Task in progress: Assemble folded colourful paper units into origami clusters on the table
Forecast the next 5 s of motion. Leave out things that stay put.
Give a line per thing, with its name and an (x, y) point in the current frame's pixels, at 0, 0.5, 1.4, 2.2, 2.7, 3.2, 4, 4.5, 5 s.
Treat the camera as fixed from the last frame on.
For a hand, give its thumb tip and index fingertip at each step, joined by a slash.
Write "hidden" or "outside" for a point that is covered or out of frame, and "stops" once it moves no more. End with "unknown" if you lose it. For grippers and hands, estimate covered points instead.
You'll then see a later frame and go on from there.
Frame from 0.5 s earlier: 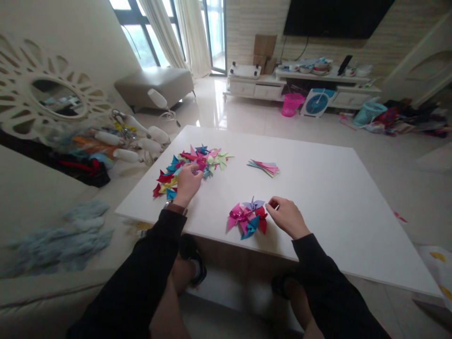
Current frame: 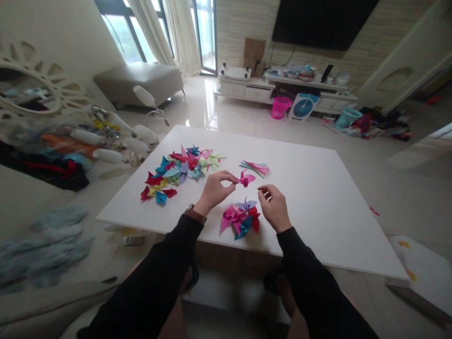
magenta paper crane: (246, 179) (253, 204) (263, 186) (257, 186) (255, 186) (249, 190) (248, 190) (248, 193) (259, 191)
left hand: (234, 184)/(239, 184) (242, 200)/(244, 201) (235, 181)/(235, 168) (219, 167)/(228, 165) (225, 171)/(228, 163) (239, 199)/(245, 188) (246, 195)/(245, 191) (246, 196)/(246, 193) (226, 178)/(222, 183)
right hand: (260, 193)/(257, 192) (263, 201)/(255, 195) (264, 191)/(264, 190) (259, 190)/(260, 190) (256, 189)/(256, 190) (251, 192)/(251, 193) (251, 194)/(250, 195) (251, 195)/(251, 195) (260, 190)/(262, 191)

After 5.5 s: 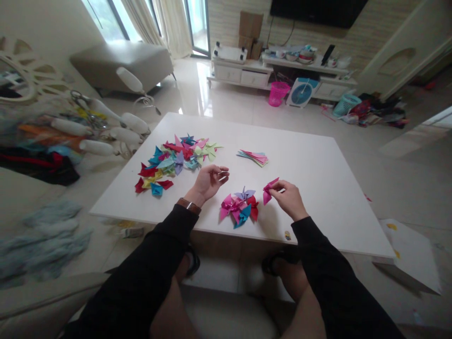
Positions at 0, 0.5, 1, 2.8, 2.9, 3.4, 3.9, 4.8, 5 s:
magenta paper crane: (269, 190) (264, 202) stops
pale teal paper crane: (191, 164) (191, 164) (191, 164) (196, 161) (196, 160) (201, 162) (237, 174) (246, 178) (251, 177)
left hand: (220, 172)/(216, 172) (221, 172)/(217, 172) (219, 172)/(212, 175) (205, 173)/(204, 166) (205, 173)/(204, 167) (202, 163)/(203, 159) (229, 170)/(228, 166) (236, 178)/(231, 171) (244, 181)/(240, 172)
right hand: (269, 189)/(269, 191) (265, 201)/(264, 203) (264, 199)/(263, 200) (271, 195)/(270, 195) (274, 195)/(272, 196) (271, 192)/(269, 193) (255, 184)/(253, 186) (250, 183)/(253, 185) (256, 181)/(257, 182)

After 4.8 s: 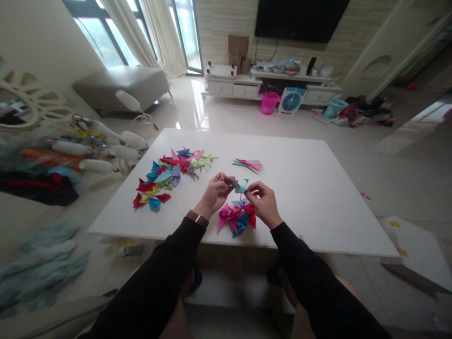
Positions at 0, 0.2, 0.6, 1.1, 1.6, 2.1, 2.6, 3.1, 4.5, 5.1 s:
pale teal paper crane: (240, 186) (245, 185) (245, 185) (245, 187) (246, 187) (243, 185) (244, 193) (245, 188) (246, 188) (266, 204)
left hand: (231, 188)/(225, 181) (238, 190)/(233, 181) (241, 187)/(239, 186) (241, 189)/(241, 189) (241, 189)/(242, 189) (237, 187)/(240, 184) (239, 189)/(241, 189) (237, 186)/(239, 179) (244, 191)/(244, 183) (232, 185)/(234, 179)
right hand: (244, 191)/(247, 193) (250, 189)/(250, 190) (250, 189)/(250, 190) (248, 190)/(249, 192) (248, 190)/(250, 192) (254, 186)/(254, 185) (256, 189)/(253, 184) (248, 191)/(251, 193) (250, 190)/(251, 191) (273, 204)/(271, 205)

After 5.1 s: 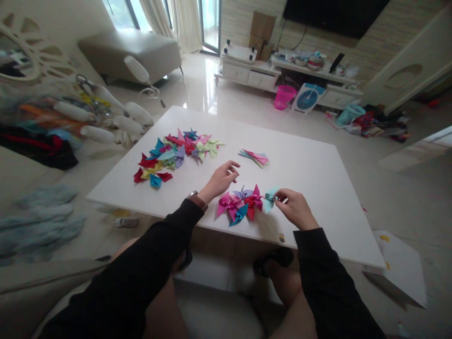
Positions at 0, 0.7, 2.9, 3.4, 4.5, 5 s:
pale teal paper crane: (269, 199) (260, 214) stops
lavender paper crane: (197, 155) (197, 155) (197, 155) (196, 157) (249, 165) (250, 175)
left hand: (237, 174)/(240, 169) (237, 177)/(239, 175) (209, 163)/(207, 163) (195, 151)/(196, 154) (238, 171)/(240, 166) (242, 175)/(243, 172)
right hand: (275, 200)/(273, 201) (266, 213)/(265, 214) (271, 220)/(272, 219) (268, 217)/(270, 216) (253, 167)/(253, 168) (250, 172)/(249, 174)

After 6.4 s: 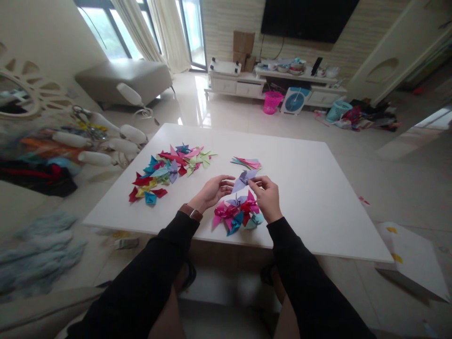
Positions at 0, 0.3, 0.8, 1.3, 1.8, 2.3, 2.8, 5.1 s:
lavender paper crane: (244, 180) (252, 180) (275, 203) (263, 204) stops
left hand: (230, 178)/(233, 179) (223, 177)/(227, 179) (223, 180)/(226, 181) (226, 180)/(229, 182) (226, 180)/(228, 182) (216, 179)/(216, 177) (196, 174)/(194, 171) unknown
right hand: (248, 180)/(249, 182) (258, 181)/(259, 183) (280, 204)/(277, 204) (272, 206)/(267, 204) (268, 206)/(266, 203) (266, 204)/(266, 201) (266, 203)/(266, 200) (279, 206)/(278, 205)

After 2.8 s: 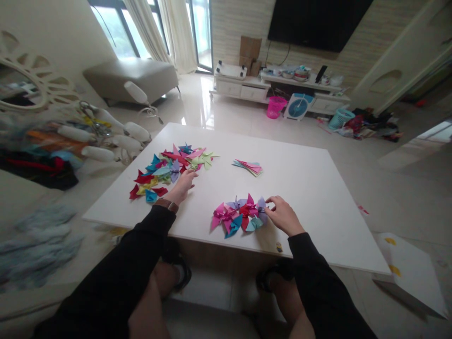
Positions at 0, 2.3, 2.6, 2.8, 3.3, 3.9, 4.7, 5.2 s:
light green paper crane: (196, 164) hidden hidden (215, 171) (244, 184) (265, 194) (272, 216) (267, 218)
right hand: (266, 207)/(265, 205) (278, 212)/(278, 211) (274, 210)/(274, 210) (267, 208)/(267, 208) (254, 189)/(255, 187) (270, 194)/(270, 196) (280, 216)/(279, 218) (274, 215)/(274, 217)

